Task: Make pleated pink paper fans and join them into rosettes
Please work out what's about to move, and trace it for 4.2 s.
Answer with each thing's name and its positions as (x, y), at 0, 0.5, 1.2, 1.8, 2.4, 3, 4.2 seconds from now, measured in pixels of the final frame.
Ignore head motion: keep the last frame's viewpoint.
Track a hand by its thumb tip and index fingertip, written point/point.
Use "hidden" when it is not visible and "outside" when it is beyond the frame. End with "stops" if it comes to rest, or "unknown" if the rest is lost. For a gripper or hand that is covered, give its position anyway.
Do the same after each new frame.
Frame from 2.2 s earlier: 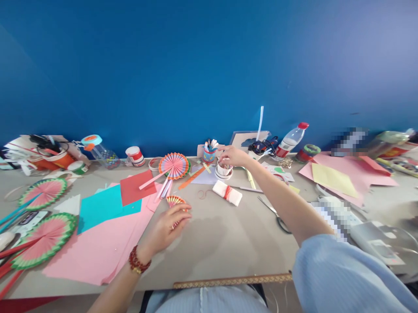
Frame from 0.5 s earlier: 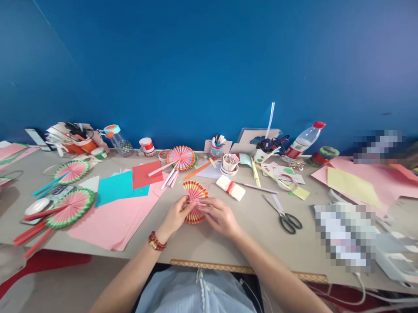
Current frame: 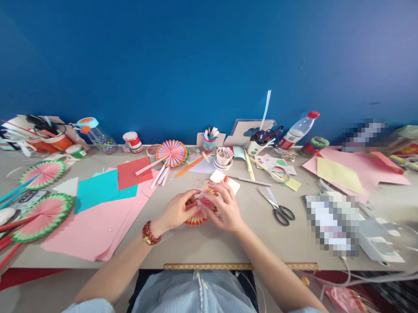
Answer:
pink pleated paper fan with orange and yellow rim: (199, 206) (199, 214) (198, 212) (196, 215) (196, 215) (197, 214) (193, 195)
left hand: (200, 206)/(202, 193) (201, 207)/(203, 201) (197, 205)/(201, 204) (194, 205)/(198, 205) (194, 206)/(198, 205) (198, 204)/(200, 203) (193, 194)/(192, 190)
right hand: (208, 205)/(203, 195) (207, 204)/(203, 203) (205, 203)/(202, 204) (206, 203)/(201, 205) (205, 203)/(200, 206) (206, 201)/(201, 202) (204, 202)/(203, 197)

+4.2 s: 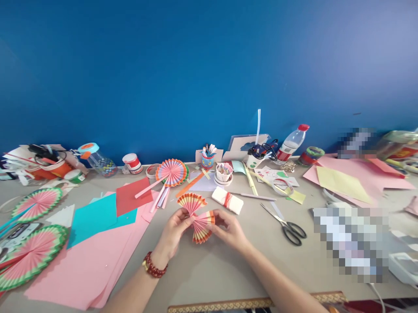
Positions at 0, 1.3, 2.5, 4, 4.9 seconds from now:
pink pleated paper fan with orange and yellow rim: (195, 217) (194, 214) (201, 227) stops
right hand: (207, 225)/(205, 219) (222, 217)/(219, 212) (218, 219)/(217, 218) (215, 222)/(213, 219) (217, 223)/(218, 227)

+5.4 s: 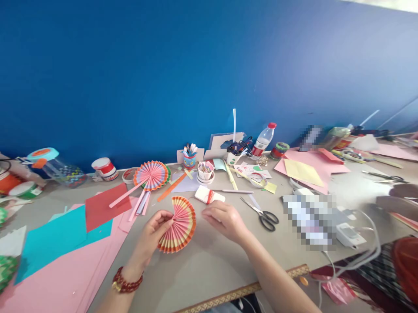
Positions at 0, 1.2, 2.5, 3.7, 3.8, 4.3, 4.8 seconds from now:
pink pleated paper fan with orange and yellow rim: (178, 224) (169, 242) (169, 242) (169, 242) (169, 242) (169, 242) (170, 236)
thin roll of double-sided tape: (257, 180) (189, 211) (211, 214) (206, 217) (207, 219) hidden hidden
strip of white double-sided tape: hidden hidden (190, 214) (168, 218) (171, 223) (179, 221) (180, 203)
left hand: (175, 218)/(174, 217) (183, 220)/(185, 214) (177, 211)/(177, 217) (151, 223)/(152, 226) (158, 226)/(158, 228) (163, 231)/(168, 225) (167, 227)/(165, 231)
right hand: (207, 215)/(203, 216) (199, 221)/(197, 224) (201, 215)/(200, 216) (203, 223)/(204, 228) (200, 231)/(199, 226) (189, 223)/(190, 226) (192, 216)/(185, 208)

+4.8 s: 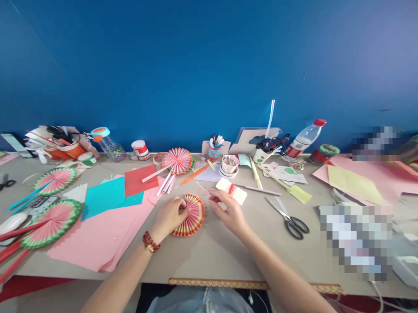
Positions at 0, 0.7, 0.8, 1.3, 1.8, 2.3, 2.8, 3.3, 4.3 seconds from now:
pink pleated paper fan with orange and yellow rim: (190, 216) (191, 217) (194, 222) (202, 224) (194, 223) (193, 225) (194, 224) (194, 224) (197, 224)
strip of white double-sided tape: (202, 188) (200, 184) (201, 182) (210, 184) (206, 211) (204, 210) (202, 210) stops
left hand: (187, 207)/(186, 211) (191, 207)/(191, 212) (194, 210)/(192, 211) (200, 212)/(204, 208) (197, 216)/(204, 203) (197, 219)/(207, 205) (197, 219)/(207, 204) (197, 218)/(207, 201) (198, 218)/(204, 199)
right hand: (212, 201)/(207, 193) (208, 204)/(202, 188) (207, 203)/(204, 186) (211, 198)/(208, 180) (212, 207)/(214, 208) (208, 208)/(210, 209) (210, 206)/(211, 206) (208, 206)/(211, 206) (204, 206)/(208, 202)

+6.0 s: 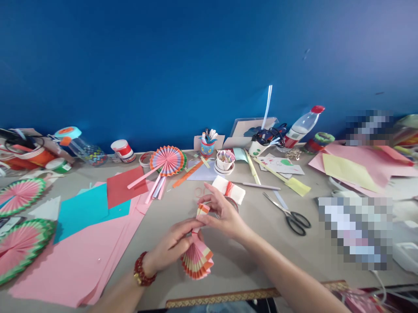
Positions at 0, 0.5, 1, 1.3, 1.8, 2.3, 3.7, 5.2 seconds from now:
pink pleated paper fan with orange and yellow rim: (197, 243) (196, 244) (194, 241) (192, 242) (190, 235) (192, 231) (190, 232) (191, 228)
left hand: (195, 234)/(206, 222) (192, 230)/(207, 235) (202, 226)/(202, 231) (201, 229)/(201, 236) (197, 223)/(197, 231) (194, 223)/(196, 230) (192, 224)/(192, 237) (192, 222)/(195, 230)
right hand: (201, 216)/(205, 184) (203, 217)/(205, 184) (202, 212)/(204, 192) (201, 212)/(202, 190) (198, 217)/(202, 188) (201, 212)/(205, 188) (197, 223)/(193, 224) (232, 187)/(229, 190)

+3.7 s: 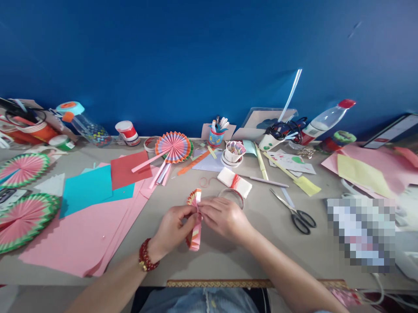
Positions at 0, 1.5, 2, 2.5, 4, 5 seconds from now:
pink pleated paper fan with orange and yellow rim: (195, 221) (196, 216) (192, 207) (194, 206) (202, 212) (203, 213)
left hand: (197, 213)/(196, 225) (198, 211)/(200, 219) (191, 202)/(192, 200) (192, 202)/(193, 199) (198, 209)/(197, 216) (200, 212)/(198, 218)
right hand: (203, 213)/(198, 213) (243, 180)/(239, 182) (234, 186)/(230, 185) (210, 221)/(207, 213) (222, 199)/(219, 202) (222, 199)/(217, 195)

